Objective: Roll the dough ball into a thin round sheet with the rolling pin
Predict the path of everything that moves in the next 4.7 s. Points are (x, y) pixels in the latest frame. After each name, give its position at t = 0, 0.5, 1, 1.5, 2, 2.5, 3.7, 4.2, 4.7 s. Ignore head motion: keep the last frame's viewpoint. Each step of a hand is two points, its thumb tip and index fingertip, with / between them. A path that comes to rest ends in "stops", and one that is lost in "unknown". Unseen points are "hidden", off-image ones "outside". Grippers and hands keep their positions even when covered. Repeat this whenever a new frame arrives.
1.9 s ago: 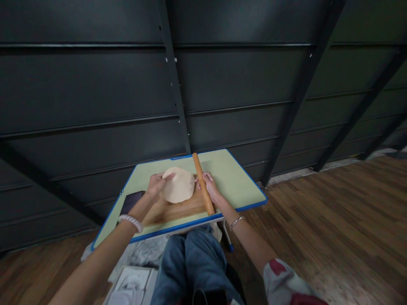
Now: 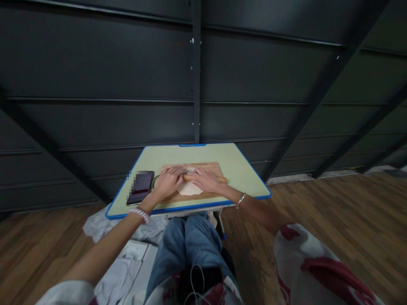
wooden rolling pin: (194, 178) (191, 186) (190, 170) (189, 169) (192, 176) (191, 179) (183, 180) (187, 180) (180, 174)
left hand: (182, 176)/(185, 169) (187, 195)/(185, 180) (188, 157)/(185, 157) (182, 158)/(179, 159) (189, 172)/(183, 166) (193, 196)/(189, 182) (182, 193)/(176, 180) (185, 186)/(177, 176) (174, 172)/(169, 167)
right hand: (192, 182)/(188, 177) (205, 190)/(199, 181) (193, 160)/(190, 157) (194, 159)/(192, 158) (200, 173)/(195, 168) (193, 174)/(188, 169) (181, 171)/(179, 167) (188, 176)/(185, 170) (172, 166)/(172, 166)

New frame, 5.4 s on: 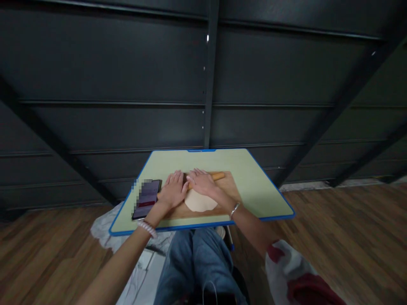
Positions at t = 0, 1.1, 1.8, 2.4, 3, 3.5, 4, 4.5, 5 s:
wooden rolling pin: (193, 182) (205, 191) (211, 184) (209, 186) (198, 195) (195, 190) (193, 181) (194, 181) (197, 195)
left hand: (187, 183)/(183, 174) (207, 179)/(210, 171) (223, 169)/(223, 169) (217, 175)/(217, 169) (203, 199)/(199, 185) (197, 186)/(193, 178) (199, 183)/(197, 170) (198, 179)/(192, 171) (204, 202)/(201, 182)
right hand: (187, 178)/(189, 175) (212, 203)/(213, 188) (220, 192)/(217, 183) (218, 195)/(221, 185) (220, 198)/(216, 187) (209, 180)/(208, 172) (201, 167)/(201, 166) (202, 167)/(202, 167) (215, 187)/(211, 177)

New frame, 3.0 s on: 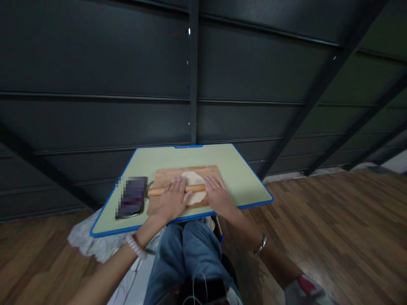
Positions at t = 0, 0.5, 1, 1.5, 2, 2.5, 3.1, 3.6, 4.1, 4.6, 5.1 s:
wooden rolling pin: (186, 189) (183, 185) (181, 176) (182, 176) (184, 189) (187, 193) (183, 178) (182, 173) (183, 178) (189, 187) (184, 190)
round dough sheet: (189, 187) (189, 187) (189, 187) (189, 187) (193, 189) (195, 193) (190, 187) stops
left hand: (191, 192)/(187, 180) (185, 180)/(180, 173) (187, 178)/(184, 165) (186, 174)/(179, 166) (191, 195)/(188, 176) (191, 200)/(192, 183) (189, 179)/(184, 167) (185, 165)/(180, 162) (188, 177)/(180, 166) (190, 210)/(187, 192) (191, 231)/(195, 215)
right hand: (207, 190)/(204, 180) (197, 173)/(196, 167) (189, 162)/(189, 162) (189, 162)/(189, 163) (202, 180)/(199, 171) (207, 190)/(203, 178) (196, 169)/(194, 166) (190, 160)/(191, 162) (195, 166)/(194, 167) (196, 172)/(194, 168) (173, 181)/(167, 180)

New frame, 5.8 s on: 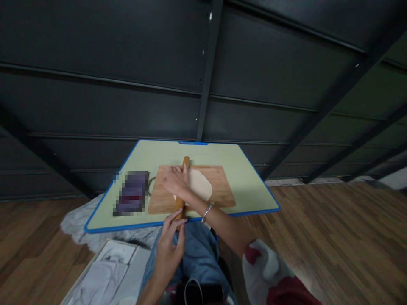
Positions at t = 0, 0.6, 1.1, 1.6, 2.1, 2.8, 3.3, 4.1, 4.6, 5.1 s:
wooden rolling pin: (182, 187) (176, 188) (182, 180) (197, 175) (194, 169) (196, 167) (195, 165) stops
left hand: (182, 227)/(187, 222) (163, 204)/(162, 194) (180, 186)/(174, 184) (193, 180)/(191, 173) (182, 172)/(183, 168) (182, 167)/(182, 165) (183, 163)/(183, 164) (177, 164)/(180, 157) (188, 169)/(192, 167) (195, 172)/(195, 174)
right hand: (165, 178)/(167, 173) (187, 201)/(178, 197) outside (117, 272)/(92, 276) (126, 266)/(102, 275) (184, 220)/(176, 231) (203, 170)/(198, 168) (196, 176)/(191, 169) (196, 172)/(194, 172) (207, 166)/(203, 166)

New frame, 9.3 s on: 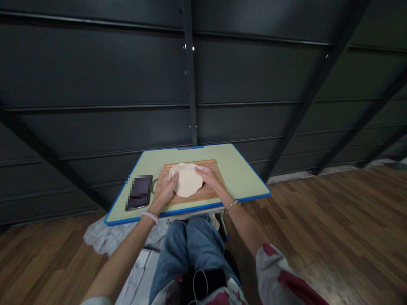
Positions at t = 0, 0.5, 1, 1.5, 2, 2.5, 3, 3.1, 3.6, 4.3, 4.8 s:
left hand: (181, 172)/(182, 172) (174, 169)/(177, 166) (168, 168)/(171, 167) (174, 170)/(175, 170) (184, 176)/(182, 172) (179, 172)/(179, 169) (188, 178)/(184, 170) (186, 176)/(181, 169) (181, 172)/(181, 175) (183, 168)/(181, 171) (181, 169)/(184, 166)
right hand: (195, 169)/(194, 173) (198, 164)/(194, 170) (194, 167)/(192, 177) (194, 167)/(195, 177) (200, 161)/(195, 171) (191, 171)/(192, 175) (196, 167)/(196, 168) (196, 166)/(196, 165) (184, 186)/(178, 177) (189, 164)/(191, 165) (215, 153)/(203, 154)

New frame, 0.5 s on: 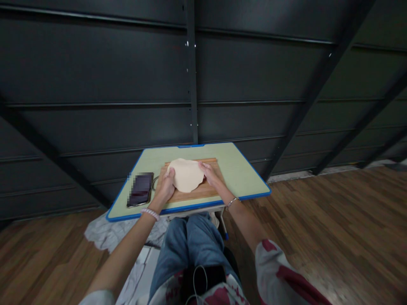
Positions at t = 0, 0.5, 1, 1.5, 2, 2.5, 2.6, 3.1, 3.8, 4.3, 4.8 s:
left hand: (175, 166)/(178, 164) (169, 165)/(172, 165) (175, 167)/(176, 168) (185, 174)/(183, 169) (180, 170)/(180, 167) (189, 175)/(185, 168) (187, 173)/(182, 166) (182, 170)/(182, 172) (184, 165)/(182, 169) (182, 167)/(185, 164) (194, 174)/(194, 167)
right hand: (199, 162)/(195, 168) (195, 165)/(193, 175) (195, 165)/(195, 174) (201, 159)/(196, 169) (192, 169)/(193, 173) (197, 165)/(197, 166) (197, 164)/(197, 163) (185, 184)/(179, 174) (191, 162)/(192, 163) (216, 151)/(204, 152) (216, 150)/(199, 149)

